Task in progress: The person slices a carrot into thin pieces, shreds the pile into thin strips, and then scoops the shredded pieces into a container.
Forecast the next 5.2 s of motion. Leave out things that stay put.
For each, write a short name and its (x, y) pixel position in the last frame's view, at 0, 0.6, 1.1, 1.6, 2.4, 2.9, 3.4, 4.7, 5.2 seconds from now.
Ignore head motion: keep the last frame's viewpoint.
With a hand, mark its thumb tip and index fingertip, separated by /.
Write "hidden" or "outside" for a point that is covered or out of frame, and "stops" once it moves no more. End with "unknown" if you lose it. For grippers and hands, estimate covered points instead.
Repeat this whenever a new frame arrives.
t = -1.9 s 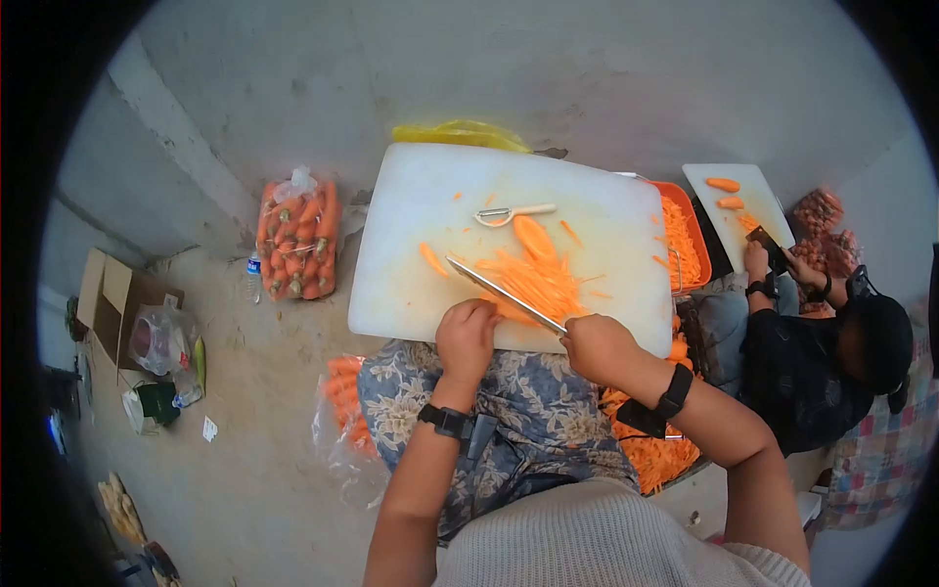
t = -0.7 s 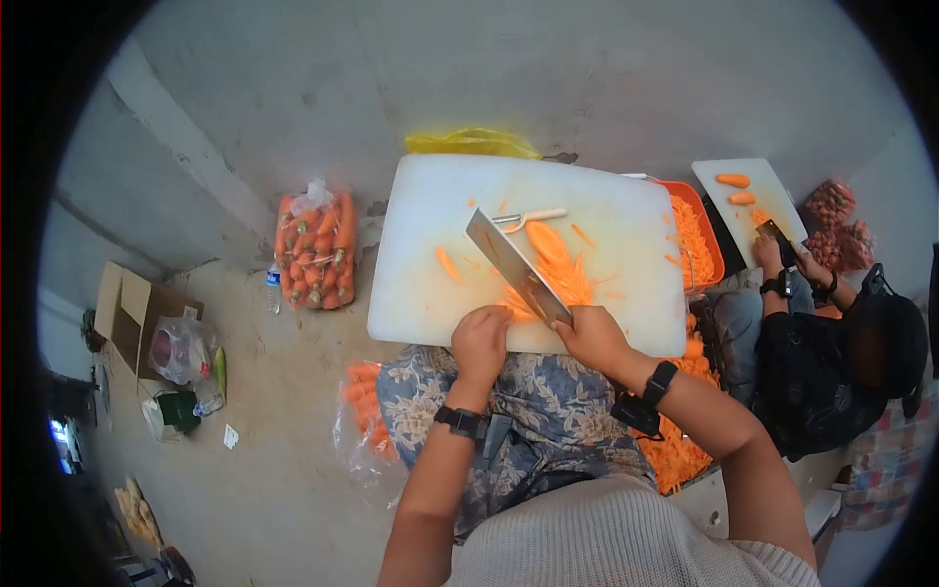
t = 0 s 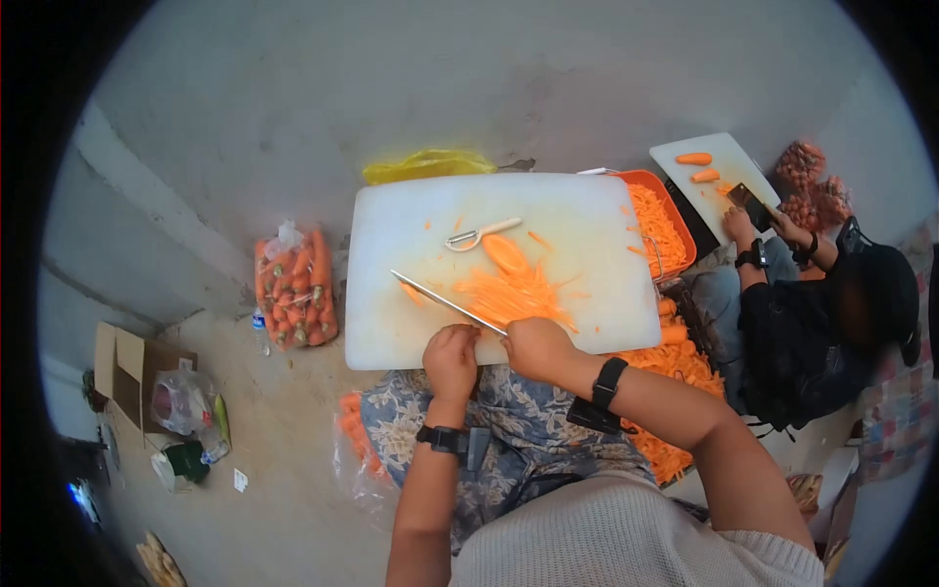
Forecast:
steel cleaver with wooden handle: (449, 304) (636, 206) (594, 245) (574, 300) (586, 301) (601, 284) (614, 286) (572, 291) (694, 199)
pile of shredded carrot strips: (512, 298) (512, 298) (517, 302) (523, 307) (515, 308) (515, 308) (527, 305) (570, 287) (691, 197)
stack of carrot slices: (505, 254) (505, 254) (505, 254) (505, 254) (481, 261) (412, 291) (402, 305) stops
single carrot slice: (412, 292) (406, 289) (454, 274) hidden hidden hidden hidden hidden hidden
left hand: (472, 338)/(476, 335) (419, 286)/(398, 267) (485, 290)/(468, 275) (499, 308)/(492, 294) (486, 283)/(485, 257) (414, 307)/(395, 287) (510, 307)/(473, 286) (496, 280)/(485, 257) (501, 294)/(493, 278)
right hand: (510, 349)/(517, 348) (667, 266)/(668, 267) (638, 294)/(637, 292) (629, 339)/(636, 337) (637, 349)/(642, 344) (638, 327)/(648, 321) (631, 323)/(638, 328) (590, 328)/(596, 342) (689, 235)/(690, 248)

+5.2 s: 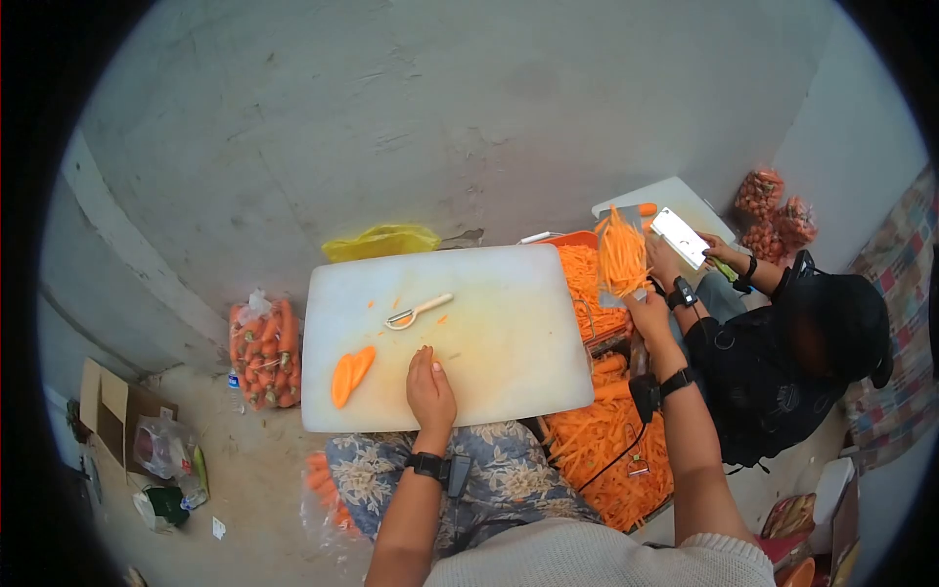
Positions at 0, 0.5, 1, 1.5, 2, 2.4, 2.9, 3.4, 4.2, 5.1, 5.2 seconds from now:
steel cleaver with wooden handle: (622, 257) (616, 261) (529, 326) (523, 333) (522, 330) (521, 332) (485, 362) (471, 375) (453, 381) (460, 389) (480, 392)
stack of carrot slices: (351, 374) (351, 374) (356, 366) (385, 360) (409, 371) (473, 390) (473, 391) (472, 389) stops
left hand: (434, 365)/(429, 349) (437, 365)/(433, 353) (376, 371)/(339, 360) (396, 372)/(372, 355) (407, 388)/(392, 369) (473, 405)/(464, 378) (471, 407)/(469, 394) (473, 404)/(478, 392) stops
right hand: (619, 293)/(622, 305) (629, 303)/(638, 301) (544, 364)/(553, 372) (534, 372)/(542, 378) (532, 371)/(541, 377) (531, 372)/(540, 378) (534, 389)/(542, 382) (518, 398)/(527, 394) (514, 399)/(522, 395) (532, 406)/(533, 402) (553, 411)/(552, 407)

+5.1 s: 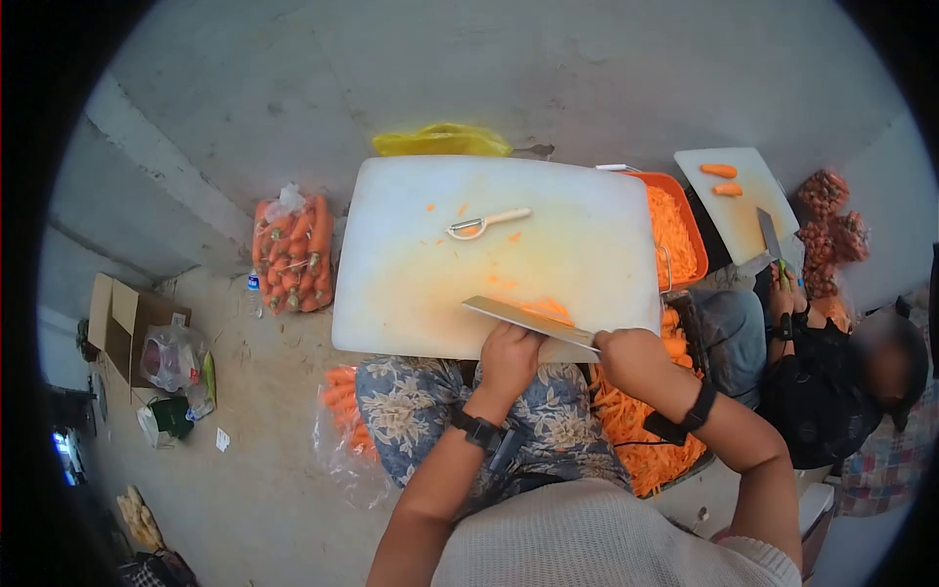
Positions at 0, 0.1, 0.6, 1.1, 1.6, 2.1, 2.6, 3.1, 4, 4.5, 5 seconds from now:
steel cleaver with wooden handle: (530, 323) (550, 329) (524, 319) (514, 315) (513, 314) (495, 311) (505, 315) (506, 318) (529, 332) (525, 329) (515, 328)
left hand: (539, 339)/(546, 326) (539, 339)/(548, 327) (537, 339)/(543, 328) (540, 342)/(544, 332) (540, 341)/(543, 332) (535, 339)/(537, 330) (534, 339)/(538, 332) (531, 340)/(536, 331) (522, 339)/(531, 330) stops
right hand: (607, 356)/(608, 352) (626, 366)/(625, 361) (601, 356)/(599, 350) (589, 356)/(588, 348) (589, 353)/(587, 350) (574, 348)/(571, 344) (579, 352)/(579, 348) (579, 355)/(575, 349) (604, 377)/(602, 373) (600, 374)/(599, 368) (591, 372)/(590, 368)

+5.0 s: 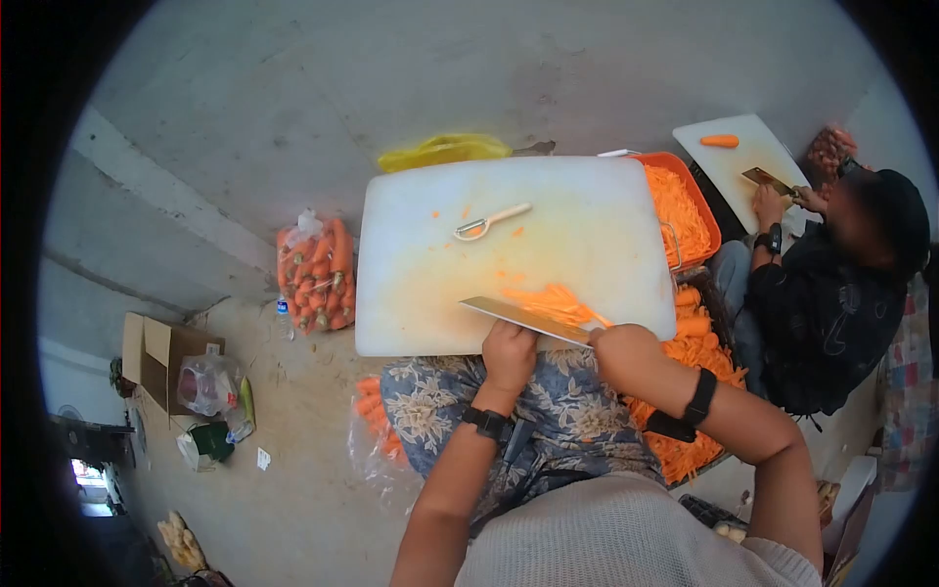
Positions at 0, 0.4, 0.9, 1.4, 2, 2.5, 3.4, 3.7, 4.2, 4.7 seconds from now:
steel cleaver with wooden handle: (525, 320) (498, 309) (489, 307) (506, 311) (504, 312) (515, 319) (502, 317) (525, 322) (527, 327) (517, 326)
left hand: (533, 329)/(539, 319) (533, 333)/(540, 325) (532, 332)/(538, 324) (532, 332)/(535, 324) (522, 331)/(526, 326) (520, 328)/(523, 321) (517, 330)/(521, 321) (519, 331)/(522, 320) (520, 330)/(520, 319) (513, 335)/(516, 323)
right hand: (604, 356)/(603, 352) (577, 346)/(574, 338) (570, 341)/(568, 336) (581, 346)/(580, 341) (578, 351)/(577, 344) (587, 356)/(586, 351) (574, 363)/(573, 359) (597, 370)/(597, 367) (600, 376)/(601, 372) (591, 373)/(591, 369)

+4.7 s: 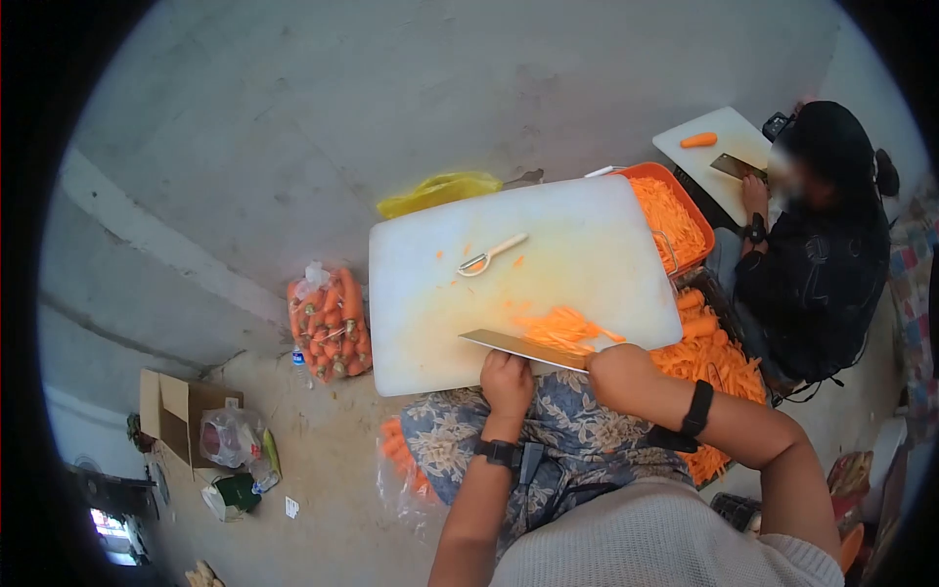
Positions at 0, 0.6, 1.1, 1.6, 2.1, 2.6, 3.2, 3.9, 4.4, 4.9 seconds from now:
steel cleaver with wooden handle: (525, 349) (531, 350) (497, 338) (633, 291) (632, 303) (581, 320) (615, 296) (689, 201) (621, 252) (591, 249)
stack of carrot slices: (562, 330) (561, 331) (558, 327) (557, 330) (559, 329) (584, 332) (617, 298) hidden hidden hidden
left hand: (523, 359)/(525, 347) (523, 359)/(522, 346) (525, 357)/(523, 347) (518, 352)/(512, 342) (523, 334)/(495, 315) (578, 314)/(559, 301) (549, 304)/(537, 281) (535, 322)/(522, 311) (525, 336)/(514, 328) (547, 384)/(543, 374)
right hand: (602, 384)/(602, 380) (609, 384)/(609, 382) (560, 362)/(567, 357) (654, 332)/(659, 345) (646, 345)/(653, 352) (601, 370)/(609, 355) (630, 342)/(632, 355) (700, 255)/(706, 255) (635, 299)/(638, 305) (579, 306)/(604, 276)

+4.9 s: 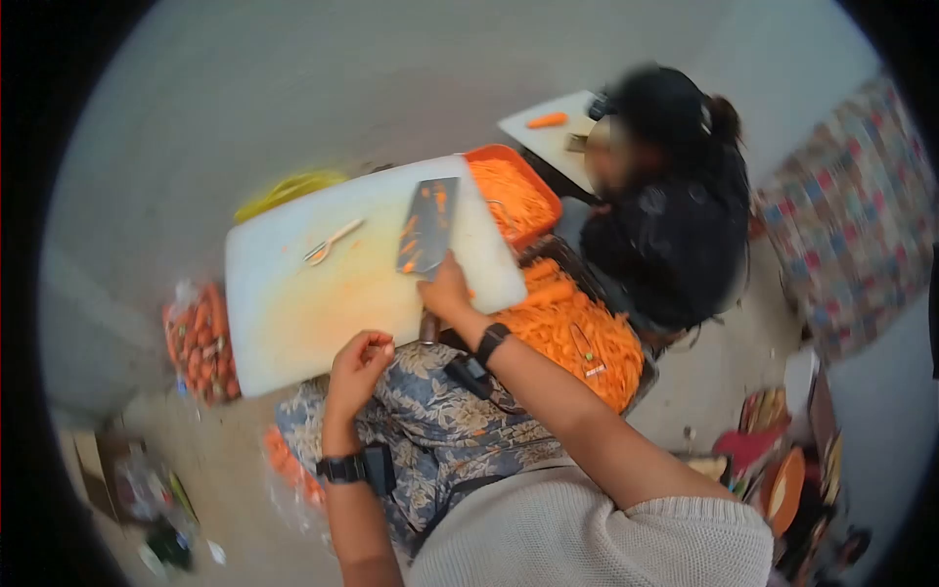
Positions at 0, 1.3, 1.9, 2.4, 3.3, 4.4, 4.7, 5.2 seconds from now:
steel cleaver with wooden handle: (428, 227) (414, 227) (414, 227) (414, 227) (414, 228) (424, 266) (414, 252) (407, 295)
whole peeled carrot: (549, 293) (549, 293) (531, 285) (570, 258) (337, 310) (330, 286) (330, 285) (322, 285)
left hand: (392, 350)/(390, 343) (361, 329)/(357, 323) (374, 323)/(369, 317) (376, 321)/(373, 314) (344, 339)/(323, 311) (386, 302)/(389, 291) stops
right hand: (420, 281)/(442, 251) (571, 326)/(577, 321) (549, 294)/(545, 280) (560, 287)/(567, 272) (405, 291)/(435, 270) (472, 286)/(471, 274) (449, 267)/(457, 267) (462, 292)/(460, 283)

